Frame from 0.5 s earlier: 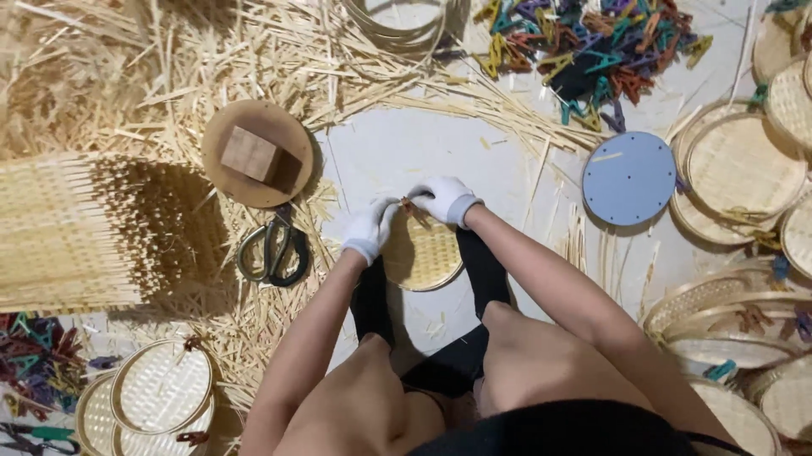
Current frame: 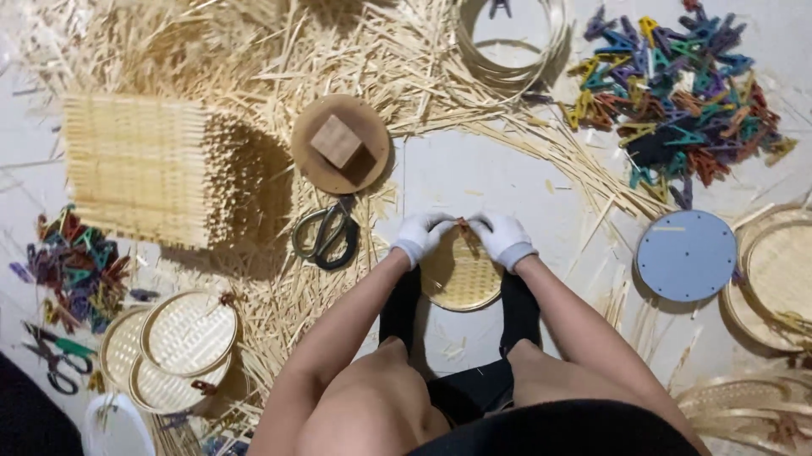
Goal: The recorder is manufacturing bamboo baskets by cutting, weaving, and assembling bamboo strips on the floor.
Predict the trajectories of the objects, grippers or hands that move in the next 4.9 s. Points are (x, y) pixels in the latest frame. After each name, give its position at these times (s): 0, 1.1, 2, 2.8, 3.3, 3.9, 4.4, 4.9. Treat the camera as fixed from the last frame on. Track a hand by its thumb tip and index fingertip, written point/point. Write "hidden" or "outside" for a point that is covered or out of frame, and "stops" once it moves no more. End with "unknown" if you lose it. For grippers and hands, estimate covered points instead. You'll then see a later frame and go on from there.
round woven bamboo basket with red clip: (461, 266) (462, 235) (465, 229) (472, 226) (744, 175) hidden hidden hidden
square woven bamboo mat: (137, 170) (137, 170) (137, 170) (137, 170) (137, 170) (119, 178) (441, 241) (445, 236)
left hand: (449, 225)/(452, 220) (427, 218)/(429, 202) (426, 223)/(434, 202) (418, 234)/(422, 221) (216, 207)/(218, 194) (135, 204)/(132, 197) (418, 284)/(438, 266) (364, 168)/(321, 129)
right hand: (473, 223)/(472, 220) (522, 210)/(510, 197) (502, 207)/(499, 193) (528, 197)/(522, 188) (694, 246)/(698, 225) (749, 228)/(737, 218) (493, 234)/(490, 215) (496, 238)/(489, 231)

